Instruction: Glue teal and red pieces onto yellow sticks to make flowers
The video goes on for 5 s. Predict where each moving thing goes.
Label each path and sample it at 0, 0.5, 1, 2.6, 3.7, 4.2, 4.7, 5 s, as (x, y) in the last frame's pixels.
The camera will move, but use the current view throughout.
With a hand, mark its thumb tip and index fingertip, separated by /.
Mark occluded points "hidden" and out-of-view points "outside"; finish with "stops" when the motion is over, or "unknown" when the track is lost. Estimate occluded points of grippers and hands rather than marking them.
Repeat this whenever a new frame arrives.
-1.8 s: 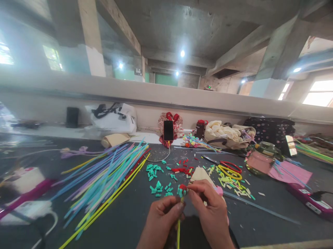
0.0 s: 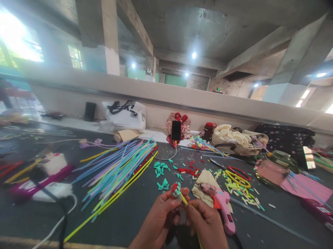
left hand: (182, 197)/(186, 192) (183, 197)/(186, 197) (180, 192)/(181, 198) (176, 196)/(170, 175) (181, 208)/(180, 182) (183, 200)/(181, 202) (183, 197)/(180, 202) (180, 194)/(178, 200)
right hand: (186, 206)/(183, 217) (185, 204)/(183, 216) (182, 206)/(179, 217) (189, 209)/(187, 224) unknown

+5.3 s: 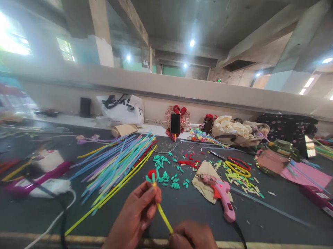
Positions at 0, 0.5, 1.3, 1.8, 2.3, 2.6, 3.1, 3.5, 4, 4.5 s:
yellow stick with teal and red flower head: (156, 194) (149, 194) (146, 195) (149, 194) (149, 195) (149, 195) (150, 198) stops
small teal petal piece: hidden hidden hidden (166, 169) (162, 181) (155, 191) (156, 195) (157, 200) (157, 198) (158, 194)
left hand: (158, 188)/(156, 198) (149, 185)/(150, 187) (147, 186)/(151, 189) (148, 187)/(153, 193) (152, 187)/(153, 198) (152, 188)/(152, 200) (153, 191)/(153, 204) (155, 197)/(153, 212) (155, 194)/(154, 208) (154, 192)/(153, 210)

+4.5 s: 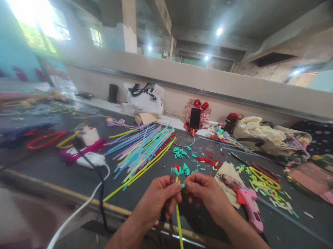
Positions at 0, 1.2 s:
yellow stick with teal and red flower head: (176, 188) (220, 192)
left hand: (180, 182)/(179, 199) (221, 187)/(222, 195)
right hand: (184, 184)/(185, 190) (245, 202)/(246, 205)

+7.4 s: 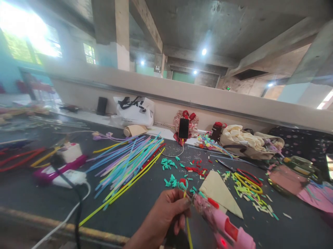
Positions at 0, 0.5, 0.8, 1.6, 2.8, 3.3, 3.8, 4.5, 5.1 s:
yellow stick with teal and red flower head: (185, 197) (184, 197) (186, 198) (182, 197) (195, 205) (197, 211) (196, 212) (196, 213) (195, 210)
pink hot glue gun: hidden hidden hidden (229, 197) (230, 207) stops
left hand: (191, 197)/(188, 211) (190, 198)/(187, 212) (190, 198)/(188, 212) (188, 198)/(184, 210) (195, 206)/(198, 219) (196, 212)/(198, 229) (195, 214)/(199, 230) (195, 214)/(199, 229) (195, 210)/(198, 226)

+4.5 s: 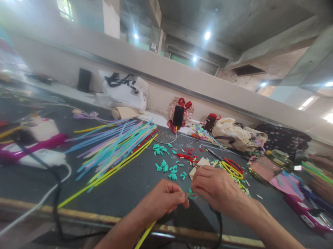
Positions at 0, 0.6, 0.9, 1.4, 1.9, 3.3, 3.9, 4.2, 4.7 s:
yellow stick with teal and red flower head: (186, 196) (186, 193) (184, 186) (185, 184) (184, 183) (181, 178) (182, 178) (181, 177) (171, 175)
left hand: (185, 197)/(187, 210) (185, 193)/(187, 206) (183, 188)/(185, 201) (181, 186)/(183, 196) (178, 187)/(182, 193) (182, 185)/(181, 193) (180, 187)/(178, 196) (181, 186)/(180, 191) (173, 174)/(175, 181)
right hand: (195, 188)/(198, 196) (194, 186)/(193, 193) (201, 181)/(194, 179) (191, 189)/(193, 169) (195, 179)/(189, 179) (183, 186)/(183, 175) (184, 184)/(182, 175) (181, 192)/(181, 168) (192, 185)/(187, 190)

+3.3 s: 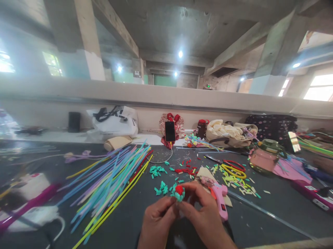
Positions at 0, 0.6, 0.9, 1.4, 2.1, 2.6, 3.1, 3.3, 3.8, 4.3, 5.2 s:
yellow stick with teal and red flower head: (177, 198) (179, 197) (178, 196) (168, 196) (167, 192) (175, 193) (168, 194) (164, 195) (161, 203) (160, 206) (162, 203)
left hand: (179, 205)/(181, 214) (179, 207)/(180, 218) (179, 206)/(181, 212) (170, 196)/(174, 202) (170, 194)/(171, 191) (172, 195)/(176, 193) (168, 192)/(169, 193) (164, 193)/(165, 198) (163, 195)/(161, 201) (162, 194)/(163, 198) (164, 195)/(165, 204)
right hand: (180, 206)/(178, 193) (181, 203)/(178, 194) (181, 212)/(176, 187) (191, 201)/(188, 208) (166, 206)/(165, 202) (171, 207)/(174, 213) (175, 202)/(173, 207) (184, 199)/(183, 207) (201, 194)/(207, 212) (193, 184)/(195, 189) (183, 190)/(178, 190)

